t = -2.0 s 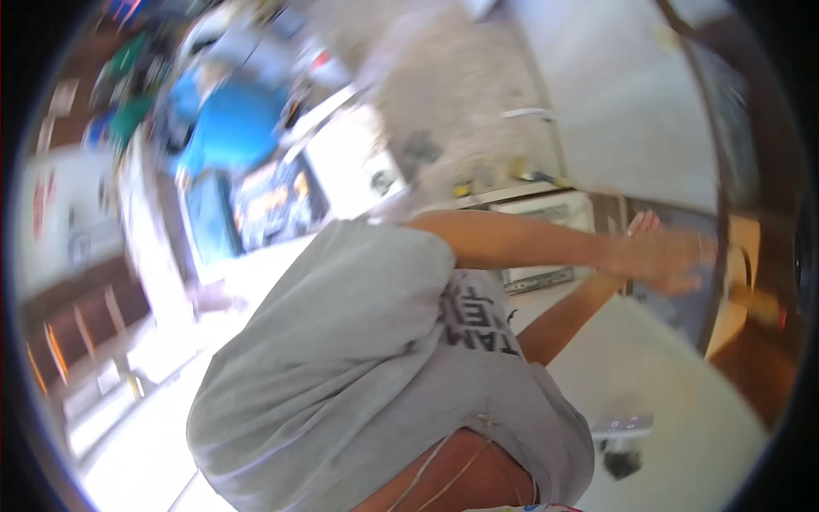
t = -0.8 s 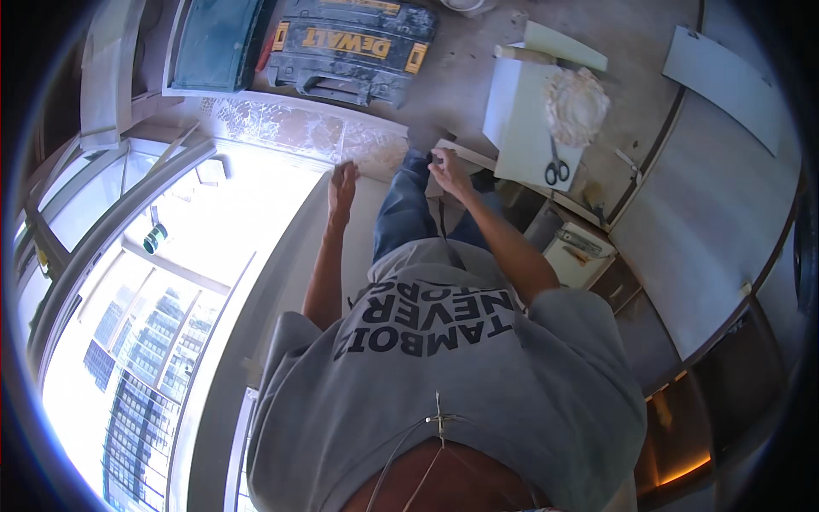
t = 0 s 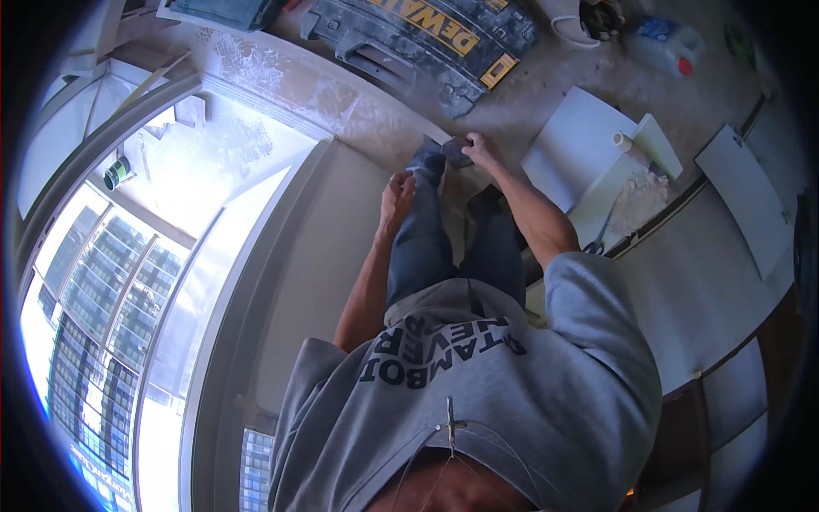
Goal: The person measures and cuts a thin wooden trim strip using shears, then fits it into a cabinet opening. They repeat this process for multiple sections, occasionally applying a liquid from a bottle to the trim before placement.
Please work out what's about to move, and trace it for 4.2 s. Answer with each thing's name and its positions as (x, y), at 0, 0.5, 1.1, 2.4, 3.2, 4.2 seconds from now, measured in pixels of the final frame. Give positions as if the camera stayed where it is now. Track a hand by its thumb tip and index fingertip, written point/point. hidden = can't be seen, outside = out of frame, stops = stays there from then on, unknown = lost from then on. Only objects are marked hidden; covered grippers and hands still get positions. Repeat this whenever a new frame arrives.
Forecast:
small dark gray square sheet: (457, 152) (462, 154) (404, 180) (150, 140) (122, 185) (111, 175)
left hand: (411, 179)/(409, 174) (452, 154)/(447, 143) (388, 192)/(385, 178) (216, 213)/(223, 207) (194, 229)/(201, 223) (142, 280)/(147, 278)
right hand: (461, 149)/(467, 136) (476, 148)/(470, 137) (448, 151)/(448, 121) (130, 148)/(136, 142) (110, 195)/(113, 190) (107, 177)/(109, 174)

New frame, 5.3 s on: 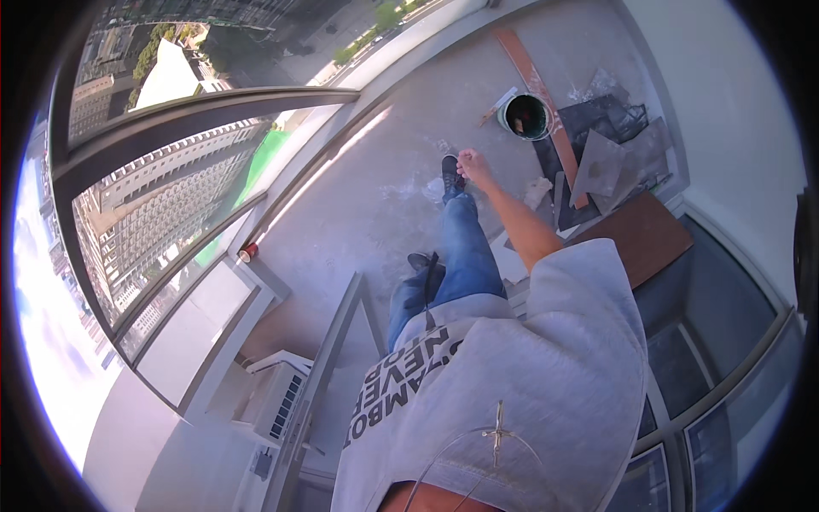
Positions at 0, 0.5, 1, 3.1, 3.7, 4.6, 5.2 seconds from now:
left hand: (383, 365)/(382, 363) (426, 363)/(429, 358) (455, 356)/(455, 350) (449, 413)/(449, 407) (434, 444)/(434, 441) stops
right hand: (459, 157)/(459, 156) (407, 205)/(409, 200) (338, 306)/(337, 300) (407, 437)/(408, 436) (364, 428)/(365, 425) (367, 428)/(369, 426) (372, 434)/(373, 431)

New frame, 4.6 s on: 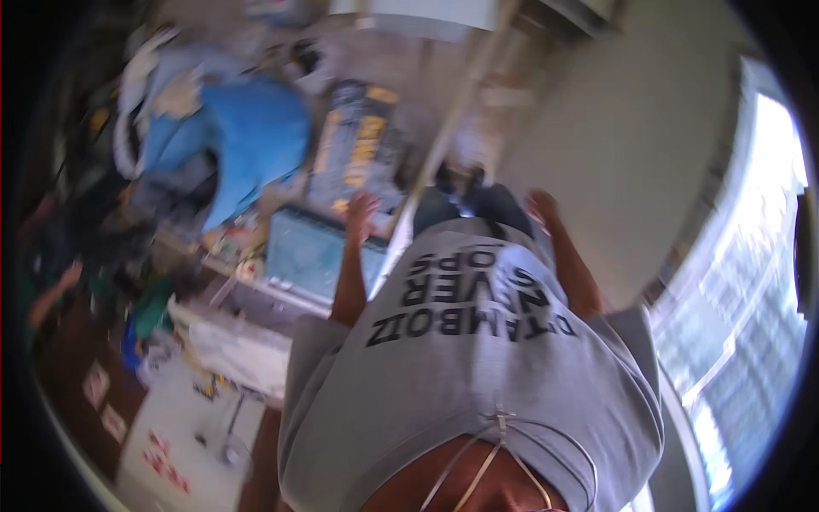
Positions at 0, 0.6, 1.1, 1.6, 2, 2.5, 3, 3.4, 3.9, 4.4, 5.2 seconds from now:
left hand: (367, 196)/(370, 193) (380, 213)/(380, 212) (382, 181)/(383, 180) (374, 175)/(376, 173) (362, 198)/(364, 194) (381, 194)/(385, 192) (400, 152)/(400, 155) (471, 190)/(472, 189) (445, 133)/(445, 137) (446, 91)/(446, 94) (506, 59)/(499, 64)
right hand: (533, 191)/(530, 192) (522, 180)/(519, 178) (529, 196)/(526, 196) (525, 203)/(522, 204) (517, 162)/(516, 163) (529, 155)/(528, 157) (559, 110)/(562, 111) (534, 12)/(533, 12) (560, 81)/(557, 77) (571, 81)/(569, 81) (575, 4)/(572, 8)

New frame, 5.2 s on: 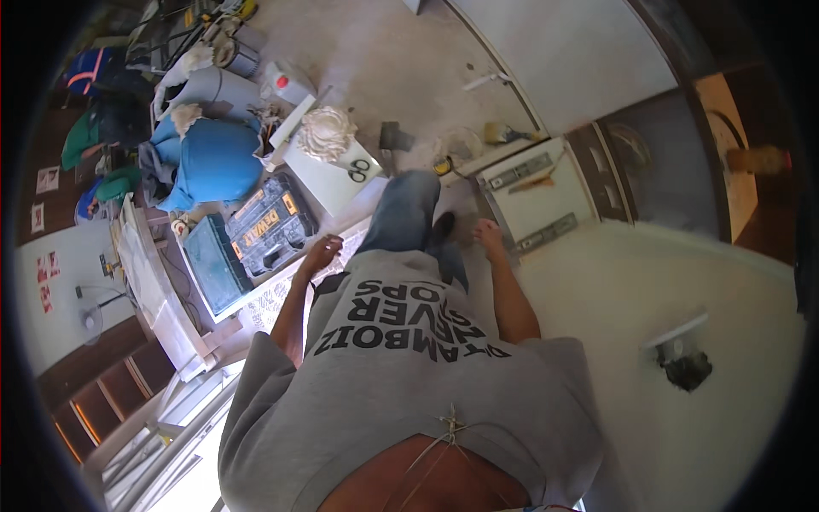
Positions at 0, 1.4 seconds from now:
left hand: (340, 244)/(341, 243) (332, 100)/(337, 108)
right hand: (481, 220)/(479, 221) (512, 94)/(511, 93)

